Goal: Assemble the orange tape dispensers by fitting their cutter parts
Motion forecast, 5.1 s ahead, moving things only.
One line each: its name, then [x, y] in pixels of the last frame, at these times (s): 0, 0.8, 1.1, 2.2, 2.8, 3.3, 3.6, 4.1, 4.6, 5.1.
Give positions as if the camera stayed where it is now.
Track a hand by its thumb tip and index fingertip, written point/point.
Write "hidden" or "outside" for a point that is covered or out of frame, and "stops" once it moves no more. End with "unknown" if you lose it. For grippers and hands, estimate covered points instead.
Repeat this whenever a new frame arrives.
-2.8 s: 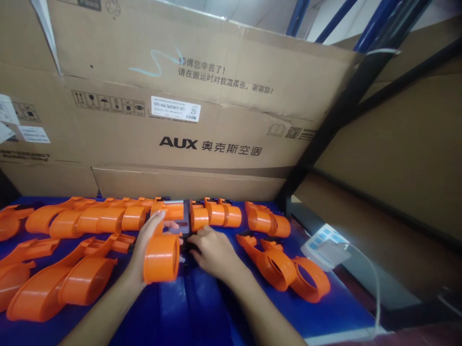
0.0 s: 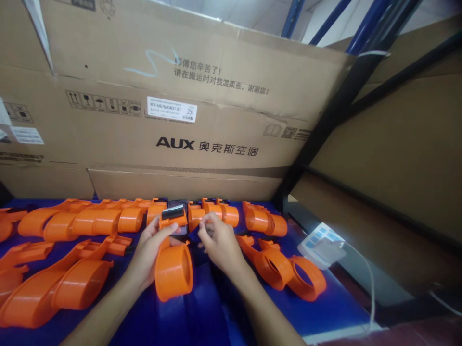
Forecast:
orange tape dispenser: [173, 259] [177, 271] [177, 269] [177, 270] [178, 270] [181, 287] [180, 280] [176, 283] [171, 275] [167, 268]
metal cutter blade: [172, 208] [180, 215] [179, 213] [180, 215] [182, 216] hidden hidden hidden hidden hidden
black roller: [173, 213] [180, 221] [179, 220] [180, 222] [182, 222] hidden hidden hidden hidden hidden
small blue side cap: [203, 224] [196, 220] [195, 221] [195, 226] [195, 225] [195, 233] [191, 232] [187, 233] [173, 225] [160, 217]
left hand: [179, 224]/[174, 219] [183, 226]/[182, 219] [183, 225]/[181, 219] [184, 227]/[181, 219] [185, 228]/[183, 219] [194, 238]/[194, 218] [189, 234]/[196, 222] [189, 232]/[195, 225] unknown
right hand: [200, 224]/[201, 228] [197, 223]/[202, 222] [196, 224]/[199, 227] [195, 231]/[197, 236] [195, 233]/[197, 237] [202, 221]/[194, 215] [196, 223]/[197, 218] [191, 224]/[198, 221] [178, 266]/[186, 268] [207, 217]/[213, 229]

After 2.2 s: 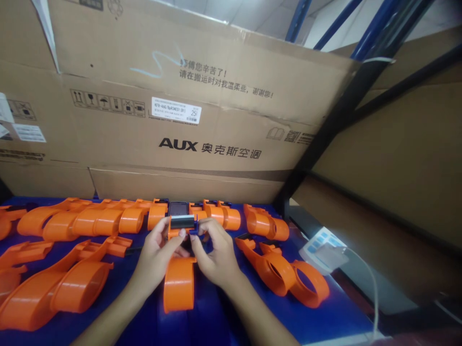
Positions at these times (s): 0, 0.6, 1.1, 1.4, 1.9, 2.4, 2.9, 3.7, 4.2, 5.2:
orange tape dispenser: [179, 273] [180, 274] [183, 292] [182, 284] [178, 288] [173, 279] [169, 271] [175, 264] [191, 241] [178, 231]
small blue side cap: [197, 229] [198, 228] [198, 236] [194, 235] [189, 236] [175, 227] [162, 218] [166, 221] [174, 227] hidden
translucent blue guard plate: hidden hidden hidden hidden hidden hidden [200, 242] [194, 233] [197, 224] [191, 235]
left hand: [187, 229]/[183, 220] [187, 230]/[185, 221] [197, 241]/[196, 220] [192, 236]/[199, 225] [192, 235]/[197, 227] unknown
right hand: [197, 234]/[199, 239] [198, 236]/[200, 240] [205, 224]/[197, 217] [199, 225]/[199, 221] [194, 226]/[200, 224] [179, 269]/[187, 271] [209, 220]/[215, 232] [200, 223]/[189, 213] [198, 229]/[194, 215] [184, 248]/[190, 217]

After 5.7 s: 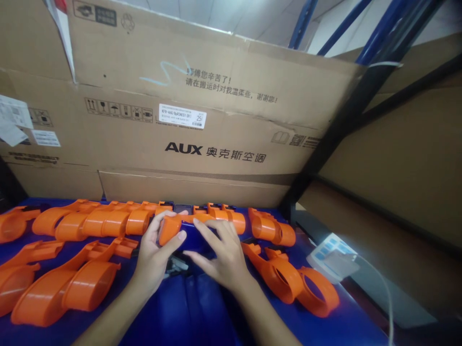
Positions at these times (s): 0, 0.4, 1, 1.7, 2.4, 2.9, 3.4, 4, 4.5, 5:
orange tape dispenser: [182, 234] [189, 236] [181, 232] [256, 210] [250, 221] stops
orange tape dispenser: [262, 226] [262, 226] [262, 226] [262, 226] [262, 226] [267, 225] [266, 215] [186, 234] [174, 237] [164, 241]
translucent blue guard plate: [196, 237] [202, 232] [172, 215] hidden hidden hidden hidden hidden hidden hidden
left hand: [183, 231]/[172, 213] [170, 227]/[173, 209] [159, 211]/[161, 216] [174, 222]/[178, 219] [178, 224]/[180, 219] [178, 225]/[180, 219] [178, 224]/[181, 219] [177, 219]/[180, 212] unknown
right hand: [189, 250]/[195, 220] [196, 241]/[200, 212] [195, 256]/[199, 221] [256, 207]/[271, 197] [256, 214]/[260, 207] [261, 221]/[265, 218] [265, 218]/[270, 212] [189, 248]/[197, 236] [184, 261]/[182, 257] [192, 260]/[188, 262]

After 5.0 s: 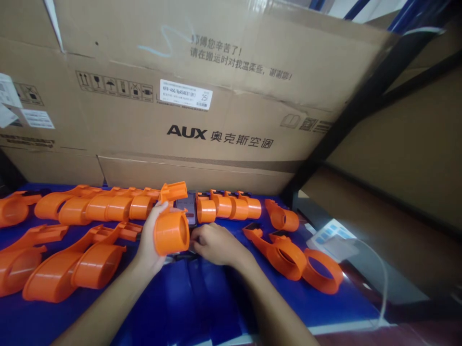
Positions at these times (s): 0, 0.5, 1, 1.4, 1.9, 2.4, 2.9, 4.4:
orange tape dispenser: [171, 225] [177, 235] [186, 249] [187, 251] [188, 251] [189, 247] [193, 251] [198, 257]
metal cutter blade: hidden [211, 212] [217, 205] [214, 199] [210, 201] [201, 197] [197, 200] [195, 204]
left hand: [168, 201]/[174, 205] [177, 204]/[180, 218] [184, 212]/[183, 208] [184, 211]/[185, 220] [185, 208]/[186, 208] [183, 207]/[180, 202] [187, 210]/[185, 205] [192, 218]/[188, 207]
right hand: [197, 243]/[193, 245] [211, 207]/[207, 205] [219, 201]/[226, 189] [218, 201]/[222, 197] [215, 203]/[219, 197] [214, 206]/[211, 199] [211, 209]/[204, 205] [208, 216]/[206, 203]

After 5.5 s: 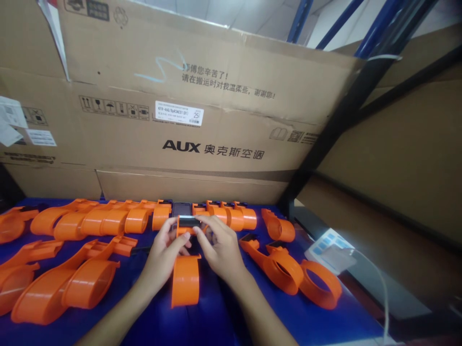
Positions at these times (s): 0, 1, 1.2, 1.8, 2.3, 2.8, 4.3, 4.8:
orange tape dispenser: [186, 271] [181, 267] [180, 263] [183, 271] [185, 271] [186, 274] [178, 275] [175, 269]
black roller: [190, 223] [184, 221] [181, 218] [184, 222] [186, 225] [189, 227] hidden hidden
small blue side cap: hidden hidden hidden [203, 227] [201, 229] [202, 230] [177, 226] [169, 221]
left hand: [189, 230]/[185, 219] [184, 228]/[180, 225] [183, 225]/[178, 221] [187, 228]/[183, 223] [190, 230]/[185, 221] [192, 232]/[188, 223] [179, 224]/[189, 217] [169, 219]/[186, 213]
right hand: [198, 228]/[194, 216] [213, 246]/[219, 240] [212, 238]/[212, 240] [202, 226]/[203, 224] [199, 235]/[204, 239] [202, 237]/[207, 243] [207, 233]/[207, 240] [220, 258]/[213, 256]

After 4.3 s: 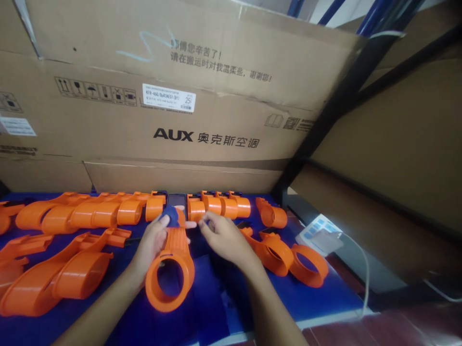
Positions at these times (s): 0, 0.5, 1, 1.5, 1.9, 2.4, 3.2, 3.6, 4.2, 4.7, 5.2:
orange tape dispenser: [172, 263] [168, 258] [171, 265] [179, 249] [191, 235] [191, 235] [176, 225] [179, 224] [182, 236] [198, 208] [269, 191]
metal cutter blade: hidden hidden hidden hidden hidden hidden hidden hidden [158, 197] [169, 182] hidden
black roller: hidden hidden hidden hidden hidden hidden hidden hidden [161, 202] [173, 185] hidden
small blue side cap: [170, 216] [161, 211] [167, 215] [167, 211] [176, 221] [175, 222] hidden hidden hidden hidden hidden
translucent blue guard plate: hidden [205, 260] [199, 230] [208, 215] [199, 219] [199, 218] [189, 229] [190, 227] [178, 213] [189, 194] hidden
left hand: [171, 214]/[182, 207] [161, 209]/[179, 203] [166, 213]/[184, 206] [168, 211]/[178, 202] [180, 221]/[176, 206] [179, 222]/[175, 204] [178, 222]/[169, 206] [173, 219]/[171, 203] unknown
right hand: [201, 222]/[201, 229] [214, 246]/[208, 244] [208, 209]/[200, 211] [207, 208]/[204, 197] [194, 223]/[193, 208] [192, 224]/[193, 205] [181, 243]/[187, 208] [182, 240]/[191, 202] [199, 225]/[188, 205] [205, 218]/[214, 197] [276, 182]/[283, 182]

